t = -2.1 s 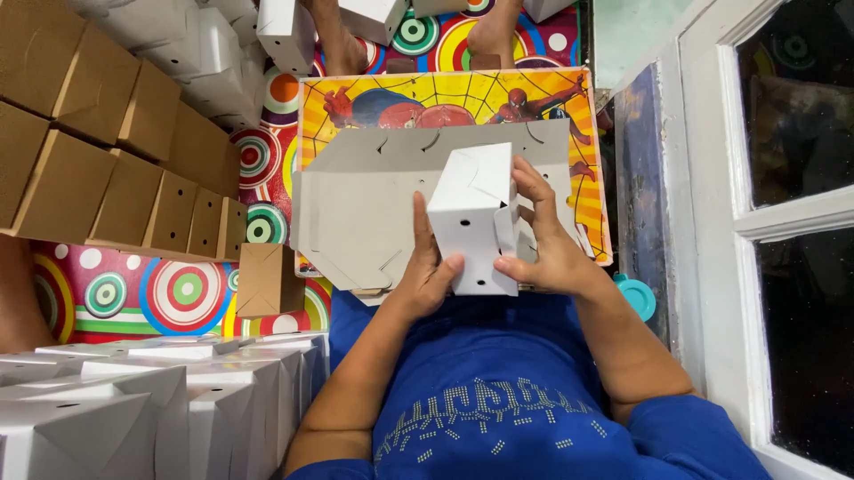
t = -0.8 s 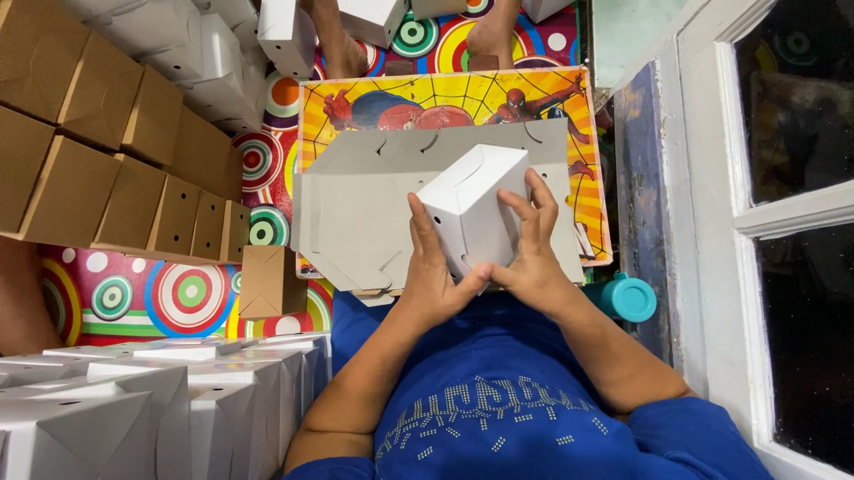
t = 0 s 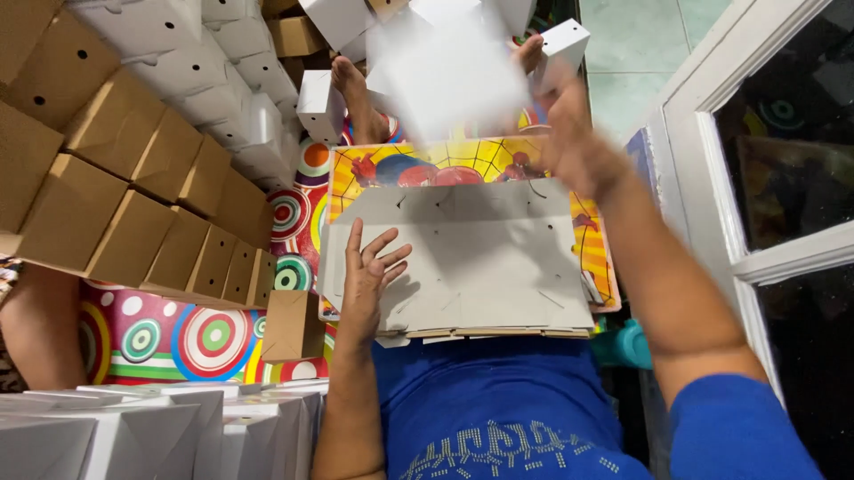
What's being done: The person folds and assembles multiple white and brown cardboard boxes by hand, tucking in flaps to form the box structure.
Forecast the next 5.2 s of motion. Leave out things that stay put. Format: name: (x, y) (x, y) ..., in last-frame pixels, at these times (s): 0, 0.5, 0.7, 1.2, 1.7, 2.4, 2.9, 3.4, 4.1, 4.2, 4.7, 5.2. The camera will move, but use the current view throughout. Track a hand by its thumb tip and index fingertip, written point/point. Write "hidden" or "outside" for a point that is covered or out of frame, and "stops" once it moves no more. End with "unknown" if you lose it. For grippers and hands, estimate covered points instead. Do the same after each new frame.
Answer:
white foldable cardboard box blank: (456, 257) (456, 257) (456, 257) (443, 251) (444, 247) (452, 242) (452, 237) (447, 237) (458, 222) (460, 223) (480, 215) (495, 220)
left hand: (374, 260)/(359, 221) (413, 265)/(397, 226) (457, 301)/(450, 266) (484, 337)/(476, 304) (481, 319)/(477, 297) (484, 331)/(478, 300) (478, 281)/(476, 271) (491, 287)/(494, 285) (448, 270)/(418, 237) (455, 267)/(443, 235) (499, 272)/(504, 245) (509, 282)/(521, 260)
right hand: (541, 60)/(501, 54) (461, 233)/(457, 173) (484, 257)/(469, 218) (558, 271)/(551, 238) (554, 298)/(554, 267) (579, 305)/(569, 286) (553, 261)/(559, 259) (522, 287)/(527, 286) (560, 277)/(575, 254) (556, 277)/(569, 255) (538, 280)/(543, 263) (532, 282)/(531, 266)

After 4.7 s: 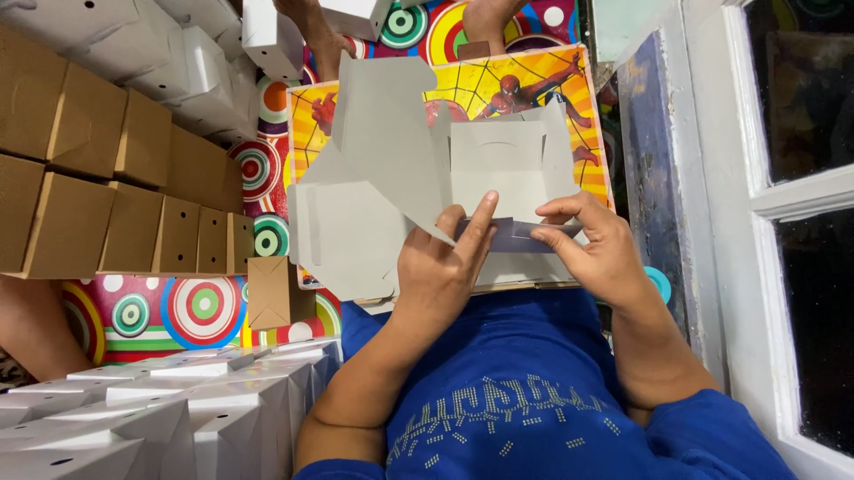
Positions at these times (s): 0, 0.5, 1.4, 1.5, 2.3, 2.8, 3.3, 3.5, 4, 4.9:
white foldable cardboard box blank: (460, 167) (478, 172) (482, 166) (477, 175) (498, 220) (499, 224) (503, 233) (507, 234) (500, 226) (494, 229)
left hand: (490, 226)/(494, 197) (502, 237)/(515, 212) (486, 291)/(434, 179) (478, 244)/(428, 174) (470, 242)/(481, 248) (475, 240)/(482, 257) (481, 243)/(486, 258) (474, 244)/(465, 248) (461, 235)/(446, 244) (481, 229)/(477, 228)
right hand: (535, 231)/(540, 211) (528, 233)/(527, 216) (477, 285)/(470, 226) (470, 285)/(462, 231) (520, 198)/(517, 151) (512, 225)/(513, 194) (515, 287)/(505, 228) (529, 294)/(509, 221) (516, 282)/(505, 215) (515, 279)/(509, 218)

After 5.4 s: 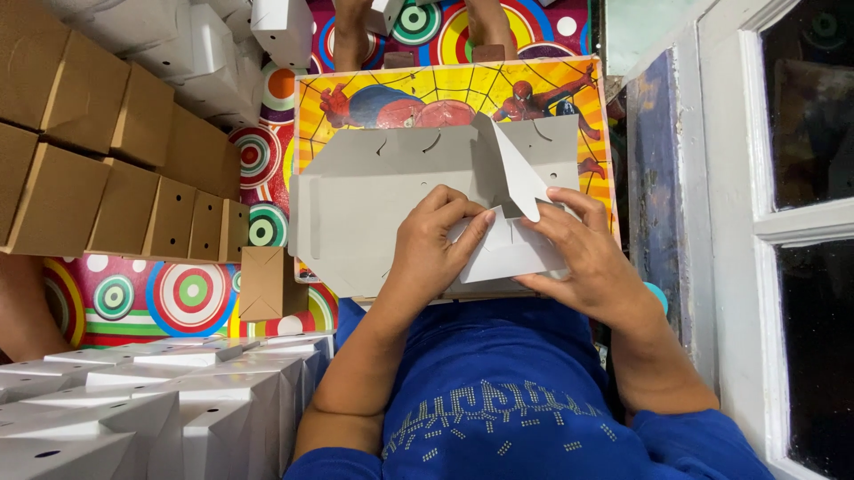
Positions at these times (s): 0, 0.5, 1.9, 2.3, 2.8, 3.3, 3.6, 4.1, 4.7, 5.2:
white foldable cardboard box blank: (507, 227) (516, 221) (488, 189) (486, 178) (489, 189) (482, 188) (479, 193) (476, 196) (472, 215) (498, 220)
left hand: (490, 215)/(487, 216) (502, 231)/(497, 231) (411, 209)/(485, 192) (409, 208)/(481, 194) (429, 215)/(490, 207) (430, 215)/(489, 205) (437, 213)/(491, 210) (435, 213)/(494, 210) (447, 237)/(484, 212) (499, 295)/(440, 194)
right hand: (517, 274)/(523, 216) (536, 247)/(538, 221) (515, 242)/(516, 222) (611, 223)/(636, 190) (546, 230)/(550, 197) (518, 231)/(538, 201) (518, 247)/(536, 225) (532, 236)/(520, 230) (518, 311)/(520, 256) (538, 219)/(524, 208)

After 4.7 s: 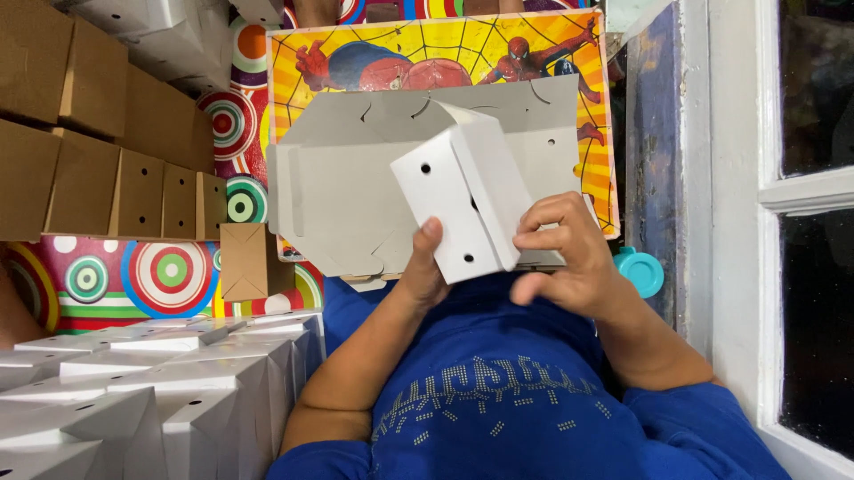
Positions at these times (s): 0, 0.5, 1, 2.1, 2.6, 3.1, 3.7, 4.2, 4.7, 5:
white foldable cardboard box blank: (463, 197) (492, 204) (486, 203) (479, 212) (487, 190) (493, 189) (481, 202) (450, 190) hidden hidden
left hand: (436, 220)/(475, 191) (491, 280)/(428, 175) (489, 275)/(426, 177) (486, 300)/(420, 169) (499, 248)/(428, 172) (482, 275)/(439, 164) (465, 257)/(410, 153) (344, 190)/(319, 130) (415, 195)/(406, 159) (462, 235)/(458, 214)
right hand: (513, 303)/(515, 242) (537, 204)/(521, 193) (553, 184)/(522, 193) (529, 302)/(520, 163) (490, 241)/(529, 140) (490, 240)/(544, 139) (515, 228)/(555, 144) (493, 143)/(480, 111) (434, 186)/(431, 101) (556, 151)/(578, 119)

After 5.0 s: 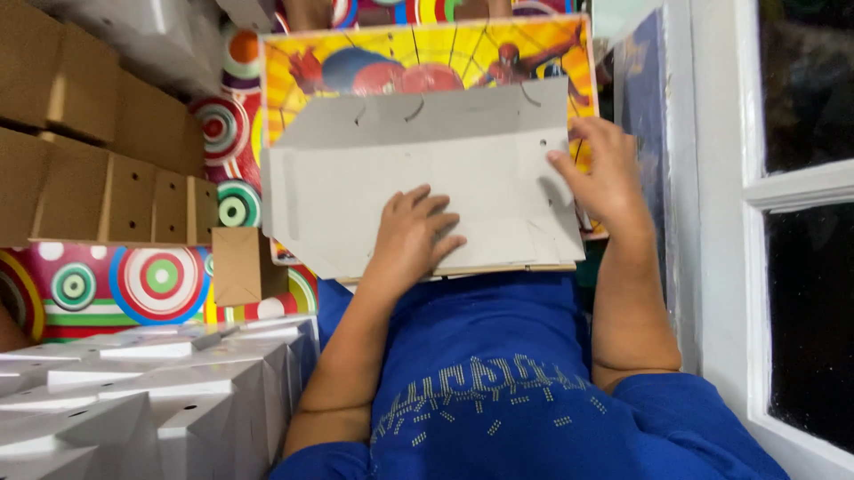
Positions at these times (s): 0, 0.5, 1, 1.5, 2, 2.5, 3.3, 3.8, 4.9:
white foldable cardboard box blank: (427, 176) (428, 170) (426, 167) (430, 169) (454, 163) (434, 168) (427, 170) (444, 137) (500, 154)
left hand: (460, 242)/(456, 221) (474, 274)/(460, 227) (452, 215)/(446, 222) (441, 201)/(434, 217) (441, 208)/(438, 213) (461, 205)/(454, 211) (474, 221)/(466, 227) (444, 314)/(436, 297) (503, 216)/(509, 212)
right hand: (552, 158)/(572, 126) (551, 182)/(576, 162) (601, 205)/(568, 188) (580, 227)/(563, 220) (604, 212)/(588, 219) (536, 195)/(536, 197) (502, 231)/(509, 229) (553, 199)/(557, 192) (525, 213)/(527, 208)

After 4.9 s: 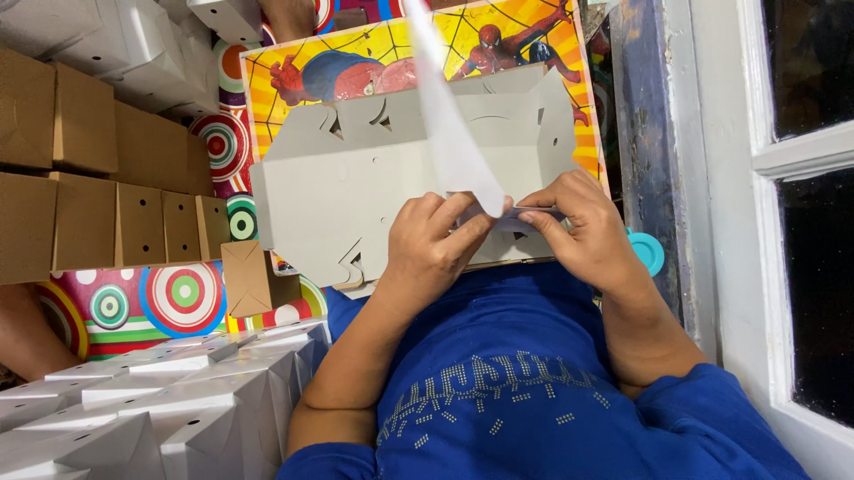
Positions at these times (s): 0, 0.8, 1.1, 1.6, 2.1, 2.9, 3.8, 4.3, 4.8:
white foldable cardboard box blank: (480, 153) (477, 142) (526, 179) (477, 169) (480, 184) (479, 189) (485, 193) (475, 158) (455, 154)
left hand: (493, 217)/(499, 213) (461, 253)/(454, 221) (432, 221)/(474, 207) (448, 236)/(437, 201) (450, 234)/(443, 200) (479, 282)/(456, 195) (467, 228)/(457, 194) (396, 223)/(466, 177) (384, 199)/(438, 176)
right hand: (520, 209)/(521, 204) (570, 219)/(585, 162) (577, 264)/(572, 184) (589, 311)/(571, 295) (502, 209)/(509, 163) (495, 264)/(487, 185) (500, 241)/(488, 188) (484, 239)/(512, 189) (561, 167)/(572, 128)

